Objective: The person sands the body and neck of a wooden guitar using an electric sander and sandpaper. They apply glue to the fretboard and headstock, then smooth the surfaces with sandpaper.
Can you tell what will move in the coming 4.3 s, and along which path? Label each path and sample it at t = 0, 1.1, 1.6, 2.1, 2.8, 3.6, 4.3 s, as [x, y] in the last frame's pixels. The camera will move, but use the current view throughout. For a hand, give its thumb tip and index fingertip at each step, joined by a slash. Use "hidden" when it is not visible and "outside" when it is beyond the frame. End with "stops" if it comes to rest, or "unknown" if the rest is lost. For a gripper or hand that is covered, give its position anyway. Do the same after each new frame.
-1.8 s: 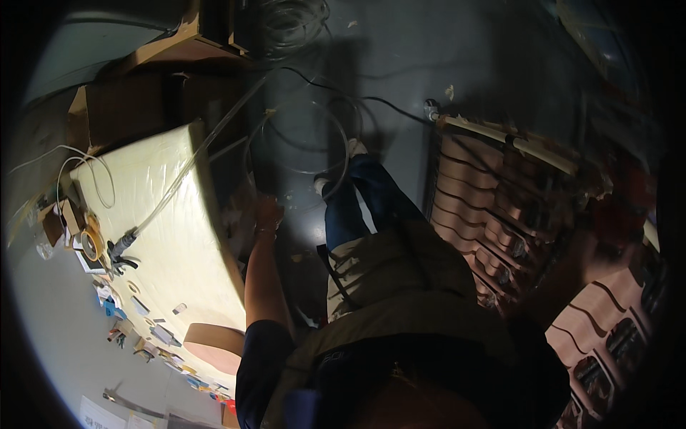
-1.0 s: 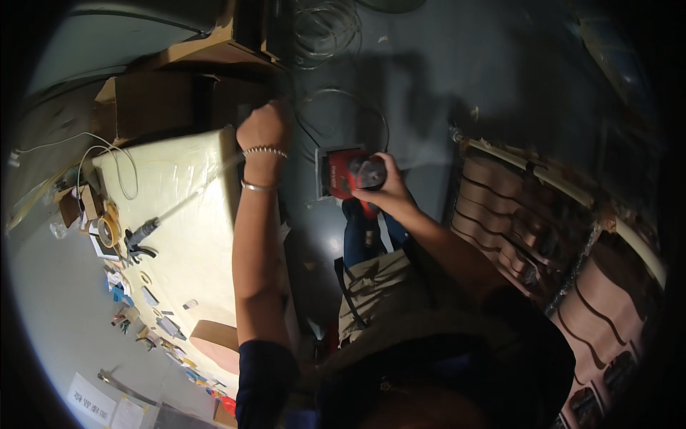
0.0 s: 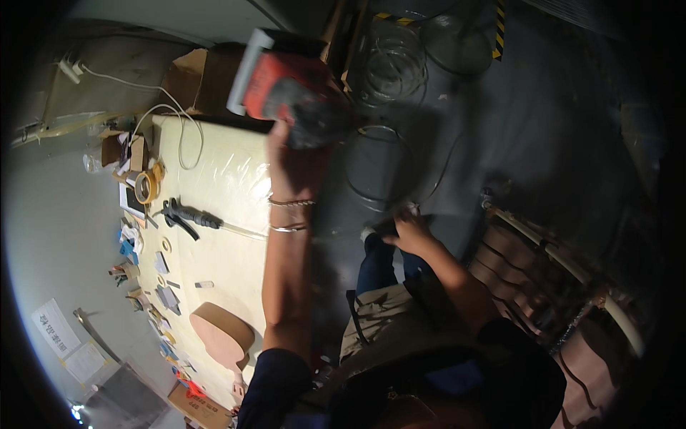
red and black power sander: [289, 94] [215, 316] [222, 295] [198, 327] [199, 343] [192, 332] [175, 336]
unfinished wooden guitar: [222, 335] [222, 335] [222, 335] [226, 339] [241, 326] stops
left hand: [279, 121]/[308, 98] [218, 323]/[236, 324] [228, 320]/[209, 310] [232, 319]/[213, 308] [221, 336]/[210, 341] unknown
right hand: [384, 240]/[392, 207] [235, 316]/[204, 308] [232, 295]/[208, 291] [205, 327]/[187, 328] [210, 348]/[198, 352] [196, 331]/[178, 331] [173, 332]/[156, 330]

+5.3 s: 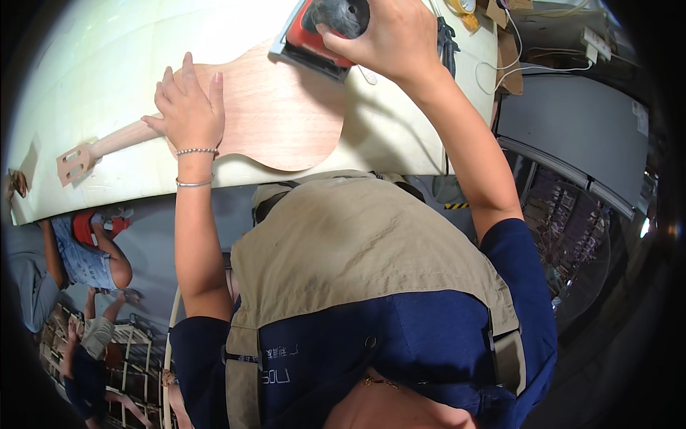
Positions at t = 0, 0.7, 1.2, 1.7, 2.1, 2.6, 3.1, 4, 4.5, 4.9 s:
red and black power sander: [319, 30] [321, 35] [316, 47] [370, 13] [502, 111] [488, 124] [492, 111] stops
unfinished wooden guitar: [257, 109] [258, 109] [255, 110] [257, 101] [250, 103] [206, 116] [202, 131] [244, 74] stops
left hand: [216, 77]/[188, 56] [217, 76]/[187, 56] [215, 77]/[187, 56] [216, 76]/[186, 55] [210, 78]/[179, 58] [128, 122]/[122, 150] [70, 170]/[83, 138] [47, 207]/[39, 157] [57, 202]/[39, 153] [47, 202]/[32, 163]
right hand: [325, 25]/outside [322, 27]/outside [315, 43]/outside [363, 11]/outside [502, 117]/[526, 110] [501, 128]/[498, 123] [505, 123]/[506, 118] [477, 99]/[404, 49] [493, 102]/[426, 39] [462, 93]/[408, 56]

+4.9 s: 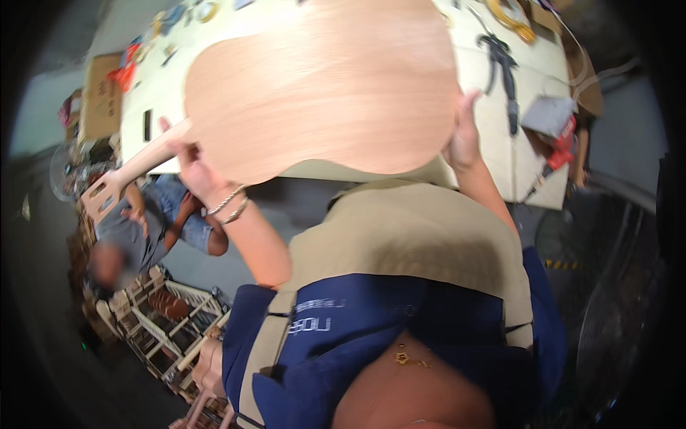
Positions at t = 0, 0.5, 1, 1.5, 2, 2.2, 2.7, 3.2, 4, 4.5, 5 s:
unfinished wooden guitar: [305, 97] [303, 93] [311, 130] [318, 122] [331, 130] [340, 130] [352, 134] [355, 123] [379, 102] [376, 99] [355, 101]
left hand: [169, 142]/[163, 123] [162, 145]/[151, 122] [147, 158]/[147, 109] [196, 116]/[160, 92] [225, 102]/[166, 81] [249, 102]/[168, 75] [257, 108]/[176, 68] [265, 100]/[189, 57] [296, 84]/[226, 44] [276, 81]/[220, 50] [242, 83]/[205, 58]
right hand: [474, 89]/[433, 69] [419, 151]/[422, 94] [441, 105]/[428, 88] [438, 105]/[427, 86] [430, 103]/[419, 83] [427, 105]/[416, 84] [422, 107]/[413, 85] [417, 107]/[409, 85] [418, 106]/[412, 85] [417, 105]/[411, 83] [443, 101]/[442, 74]

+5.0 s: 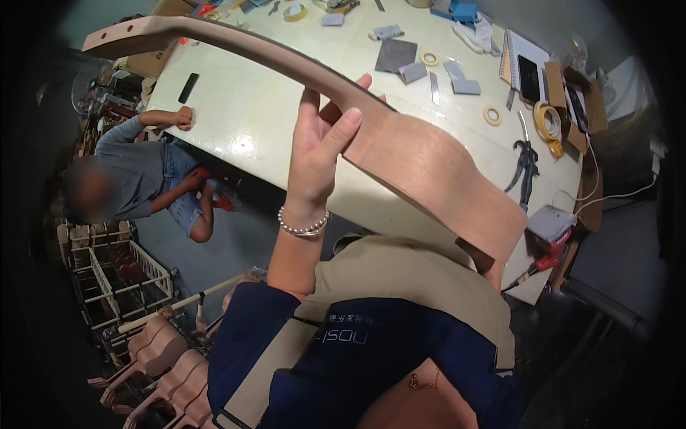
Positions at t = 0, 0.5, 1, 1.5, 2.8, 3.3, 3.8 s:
unfinished wooden guitar: [418, 166] [436, 179] [433, 190] [432, 180] [354, 173] [363, 169] [365, 165]
gray sandpaper block: hidden hidden hidden hidden [511, 136] [472, 118] [473, 112]
left hand: [361, 112]/[325, 64] [398, 124]/[352, 59] [404, 118]/[355, 68] [384, 98]/[348, 53] [417, 156]/[408, 160] [422, 159]/[420, 158] [419, 160]/[416, 159]
right hand: [476, 192]/[482, 169] [442, 275]/[450, 245] [436, 249]/[444, 222] [434, 233]/[441, 209] [505, 143]/[510, 138] [467, 137]/[470, 116] [469, 135]/[468, 110]

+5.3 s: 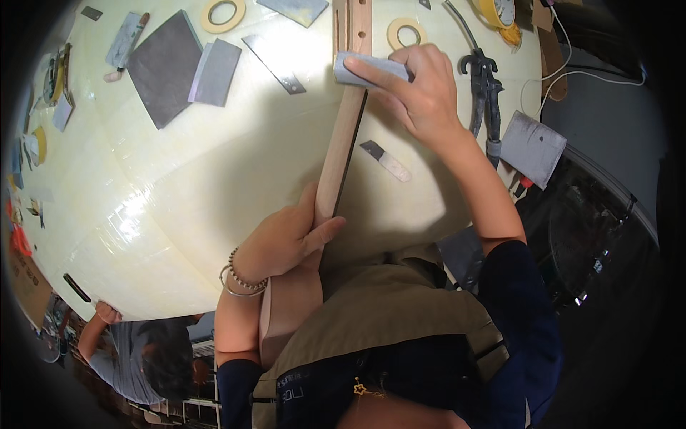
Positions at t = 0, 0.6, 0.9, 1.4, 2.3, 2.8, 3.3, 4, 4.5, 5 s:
unfinished wooden guitar: [293, 298] [293, 299] [291, 296] [294, 290] [323, 234] [339, 256] [322, 321] [296, 304] [287, 274] [297, 309]
gray sandpaper block: [369, 71] [393, 27] [364, 71] [419, 17] [421, 23] stops
left hand: [341, 222]/[324, 195] [337, 222]/[326, 187] [334, 222]/[321, 188] [337, 217]/[327, 188] [368, 190]/[338, 164] [354, 279]/[325, 224] [318, 352]/[296, 303] [338, 254]/[327, 222] [331, 204]/[324, 176] [326, 279]/[300, 241]
right hand: [382, 94]/[357, 65] [383, 68]/[370, 34] [369, 99]/[346, 71] [426, 41]/[441, 8] [356, 73]/[382, 29] [274, 210]/[267, 121] [266, 345]/[222, 295] [441, 177]/[437, 145] [350, 164]/[360, 123] [294, 215]/[287, 160]

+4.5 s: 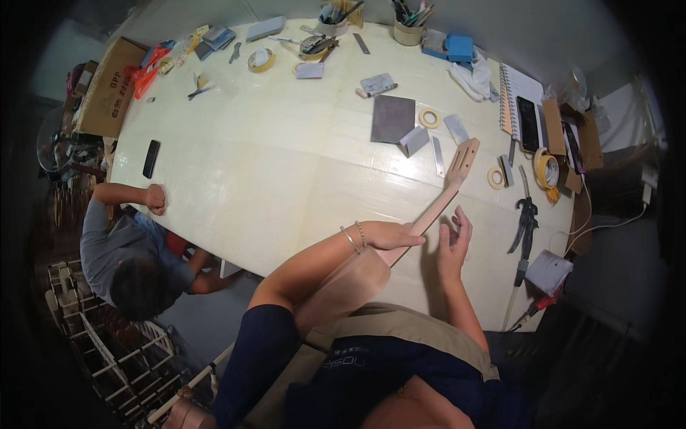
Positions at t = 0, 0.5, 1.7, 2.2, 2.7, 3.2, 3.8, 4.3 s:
unfinished wooden guitar: [352, 284] [343, 310] [271, 328] [252, 327] [237, 312] [220, 292] [205, 284] [285, 296]
small white glue bottle: [260, 57] [260, 57] [260, 57] [260, 57] [260, 57] [260, 57] [294, 63] [443, 238]
left hand: [423, 241]/[416, 237] [411, 264]/[394, 250] [286, 323]/[284, 308] [280, 319]/[277, 306] [254, 272]/[249, 271] [239, 254]/[238, 256] [229, 247]/[228, 244] [348, 270]/[328, 270]
right hand: [443, 226]/[456, 208] [417, 217]/[422, 197] [256, 317]/[260, 311] [258, 317]/[264, 292] [317, 190]/[320, 188] [270, 62]/[280, 59] [297, 64]/[297, 64] [428, 240]/[443, 224]

